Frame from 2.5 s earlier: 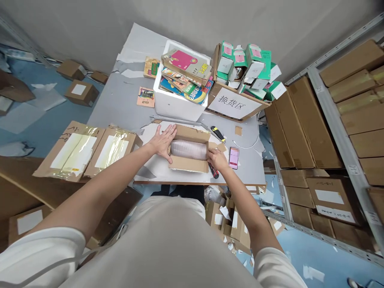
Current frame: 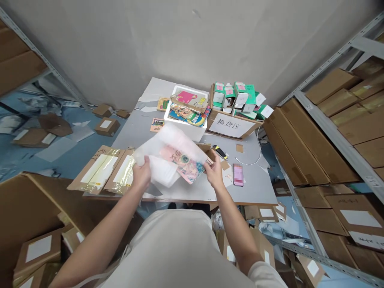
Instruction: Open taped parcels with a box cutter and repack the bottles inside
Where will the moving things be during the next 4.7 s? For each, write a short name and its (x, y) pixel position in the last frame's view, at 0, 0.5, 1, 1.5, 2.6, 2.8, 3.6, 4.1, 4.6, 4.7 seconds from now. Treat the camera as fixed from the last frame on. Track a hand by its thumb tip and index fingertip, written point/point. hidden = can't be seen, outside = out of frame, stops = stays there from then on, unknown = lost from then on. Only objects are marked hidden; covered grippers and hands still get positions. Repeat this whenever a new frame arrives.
white foam wrapping sheet: (165, 158) (162, 172) (159, 167) stops
pink illustrated book: (184, 162) (204, 159) (191, 166) (194, 167) (190, 166) (193, 171) (191, 170) (190, 109) (181, 90) (181, 90)
left hand: (147, 156)/(148, 156) (164, 174)/(159, 159) (178, 161)/(178, 163) (176, 172)/(179, 168) (173, 171)/(172, 170) (177, 172)/(178, 172) (182, 174)/(184, 174) (174, 171)/(176, 172) (170, 172)/(168, 168) (175, 177)/(172, 166)
right hand: (202, 162)/(210, 150) (219, 166)/(221, 163) (212, 157)/(210, 149) (214, 149)/(210, 148) (204, 147)/(203, 145) (211, 145)/(207, 142) (204, 149)/(200, 145) (207, 110)/(210, 104) (220, 151)/(224, 146) (218, 164)/(218, 158)

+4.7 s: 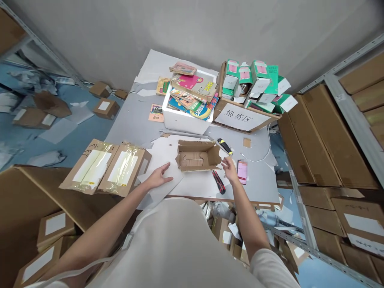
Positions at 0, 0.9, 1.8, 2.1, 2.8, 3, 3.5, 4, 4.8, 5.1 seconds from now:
small opened cardboard box: (198, 156) (192, 160) (193, 160) (217, 169) outside outside outside hidden hidden hidden
white foam wrapping sheet: (160, 186) (158, 194) (172, 148) (194, 143) (261, 244) (260, 241) (219, 214) (219, 214) hidden hidden
left hand: (174, 178)/(171, 163) (176, 172)/(171, 158) (173, 157)/(175, 164) (198, 168)/(194, 168) (277, 287)/(275, 285) (268, 275)/(271, 272) (221, 207)/(218, 199) (179, 196)/(175, 191) (113, 195)/(118, 195) (108, 189)/(114, 184)
right hand: (222, 164)/(223, 157) (207, 173)/(211, 165) (214, 179)/(208, 176) (220, 200)/(223, 194) outside outside (252, 255)/(248, 249) (237, 179)/(240, 174) (159, 164)/(159, 153) (139, 154)/(142, 148)

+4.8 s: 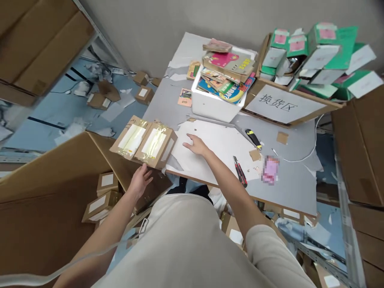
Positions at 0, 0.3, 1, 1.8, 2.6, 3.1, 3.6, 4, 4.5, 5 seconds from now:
small yellow-taped parcel with white labels: (157, 146) (157, 146) (210, 156) (208, 157) (206, 157) (208, 162) (209, 161) (208, 161) (209, 158) (208, 161)
left hand: (144, 164)/(148, 164) (141, 157)/(145, 155) (197, 158)/(192, 145) (192, 159)/(192, 155) (188, 166)/(188, 155) (192, 156)/(190, 159) (187, 157)/(189, 154) (192, 167)/(191, 159) (194, 152)/(192, 157) (187, 168)/(187, 159)
right hand: (183, 144)/(184, 135) (166, 132)/(170, 128) (222, 174)/(227, 170) (225, 169)/(227, 162) (223, 179)/(228, 168) (227, 168)/(226, 169) (233, 170)/(228, 168) (222, 178)/(224, 170) (226, 161)/(224, 166) (224, 178)/(226, 169)

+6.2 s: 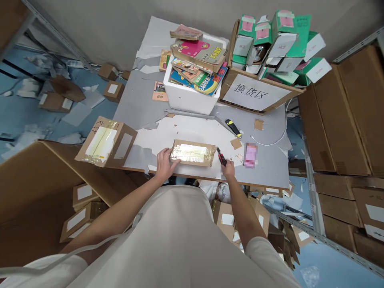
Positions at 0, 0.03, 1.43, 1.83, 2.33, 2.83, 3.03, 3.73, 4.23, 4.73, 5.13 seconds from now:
small yellow-taped parcel with white labels: (193, 154) (193, 153) (193, 154) (194, 153) (194, 151) (194, 148) (194, 148) (190, 147) (188, 149) (188, 149) (191, 145)
red and black box cutter: (222, 158) (222, 157) (221, 160) (227, 161) (216, 154) (216, 155) (213, 155) (204, 150) (206, 160) (203, 172) (219, 143)
left hand: (179, 160)/(174, 150) (179, 161)/(175, 151) (177, 164)/(185, 161) (189, 168)/(190, 152) (192, 163)/(190, 140) (193, 160)/(190, 138) (194, 160)/(190, 138) (188, 154)/(180, 141) (179, 148)/(179, 139) (183, 131)/(186, 130) (169, 148)/(168, 147)
right hand: (224, 164)/(225, 160) (224, 164)/(226, 160) (235, 162)/(218, 157) (231, 170)/(230, 158) (219, 163)/(219, 149) (220, 160)/(218, 147) (219, 164)/(215, 152) (202, 151)/(203, 150) (203, 161)/(203, 161) (202, 170)/(201, 169) (216, 143)/(217, 144)

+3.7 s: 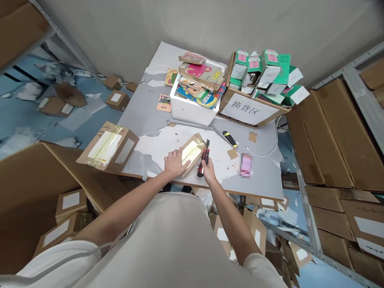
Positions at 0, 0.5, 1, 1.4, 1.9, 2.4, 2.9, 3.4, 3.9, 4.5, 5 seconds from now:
small yellow-taped parcel with white labels: (191, 154) (188, 156) (188, 157) (192, 153) (194, 154) (194, 154) (195, 156) (195, 158) (196, 158) (191, 156) (190, 164)
red and black box cutter: (204, 158) (206, 167) (202, 178) (218, 152) (218, 164) (217, 165) (216, 165) (212, 171) (222, 175) (215, 167) (212, 163)
left hand: (189, 161)/(182, 148) (180, 155)/(181, 147) (184, 139)/(187, 139) (170, 155)/(170, 154) (186, 167)/(191, 142) (189, 164)/(191, 144) (190, 165)/(191, 146) (190, 167)/(192, 148) (190, 167)/(193, 144) (180, 168)/(170, 151) (173, 158)/(173, 158)
right hand: (202, 159)/(203, 158) (202, 168)/(202, 168) (202, 177)/(200, 176) (215, 151)/(216, 152) (216, 168)/(220, 158) (218, 169)/(217, 158) (217, 171)/(215, 160) (213, 176)/(213, 165) (221, 183)/(225, 170) (208, 173)/(213, 167) (208, 165)/(211, 165)

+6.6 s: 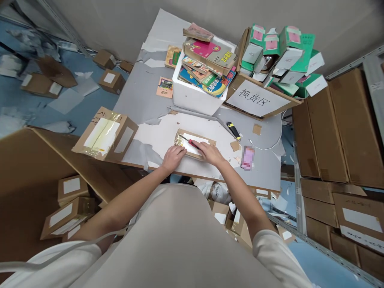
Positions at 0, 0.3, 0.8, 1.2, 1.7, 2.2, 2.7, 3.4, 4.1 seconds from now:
red and black box cutter: (192, 143) (188, 143) (227, 157) (235, 160) (224, 162) (221, 157) (219, 156) (211, 148) (206, 172)
left hand: (183, 154)/(188, 152) (183, 153)/(188, 152) (184, 154)/(186, 152) (191, 159)/(194, 144) (193, 160)/(197, 134) (195, 161)/(195, 133) (198, 160)/(193, 133) (188, 152)/(185, 143) (192, 129)/(194, 123)
right hand: (201, 151)/(195, 141) (199, 147)/(185, 141) (235, 161)/(220, 155) (238, 167)/(236, 155) (225, 168)/(226, 158) (223, 169)/(223, 156) (224, 170)/(221, 157) (210, 148)/(211, 148) (207, 169)/(206, 168)

